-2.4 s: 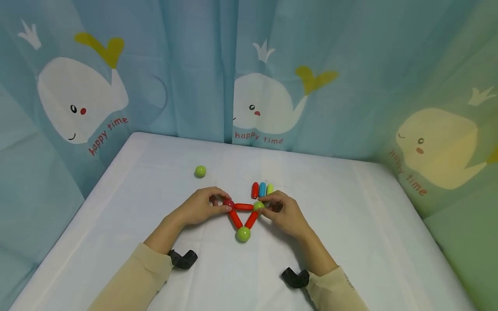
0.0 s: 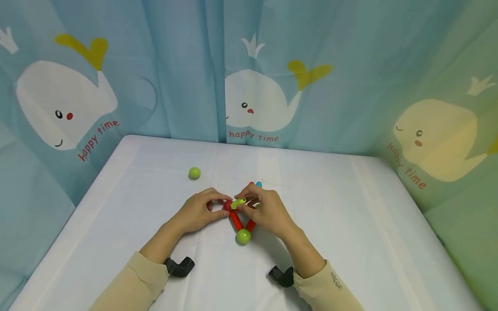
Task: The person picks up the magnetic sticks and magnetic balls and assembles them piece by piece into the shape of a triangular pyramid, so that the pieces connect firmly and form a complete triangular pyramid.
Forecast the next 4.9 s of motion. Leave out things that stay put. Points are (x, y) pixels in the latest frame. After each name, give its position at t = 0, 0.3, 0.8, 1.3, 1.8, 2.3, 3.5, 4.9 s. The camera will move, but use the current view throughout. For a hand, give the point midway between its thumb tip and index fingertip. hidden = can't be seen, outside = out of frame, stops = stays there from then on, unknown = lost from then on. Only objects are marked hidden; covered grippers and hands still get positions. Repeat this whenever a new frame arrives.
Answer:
blue magnetic stick: (259, 185) (259, 185) (259, 185) (259, 185) (259, 185) (257, 189) (265, 189) (255, 203)
right hand: (248, 205) (247, 206) (250, 203) (254, 198) (269, 185) (269, 188) (272, 188) (263, 200)

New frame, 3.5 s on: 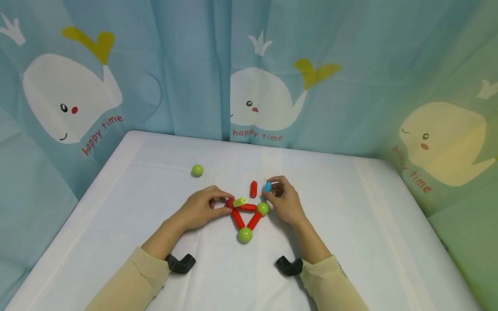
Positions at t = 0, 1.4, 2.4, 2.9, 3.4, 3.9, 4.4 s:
blue magnetic stick: (268, 188) (258, 203) (248, 220) stops
right hand: (275, 188) (266, 200) (256, 216) (257, 216) (270, 191) stops

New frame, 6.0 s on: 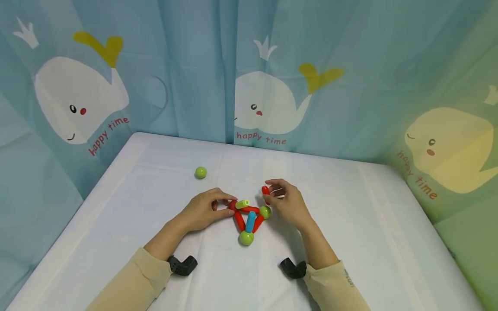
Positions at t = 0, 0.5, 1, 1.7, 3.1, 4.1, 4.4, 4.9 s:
red magnetic stick: (265, 193) (266, 197) (262, 204) stops
green magnetic ball: (201, 173) (201, 173) (201, 173) (201, 173) (202, 174) (227, 177) (241, 184) (252, 197)
left hand: (245, 207) (244, 207) (245, 207) (245, 208) (217, 173) (242, 175) (255, 185) (265, 198)
right hand: (275, 190) (274, 197) (270, 205) stops

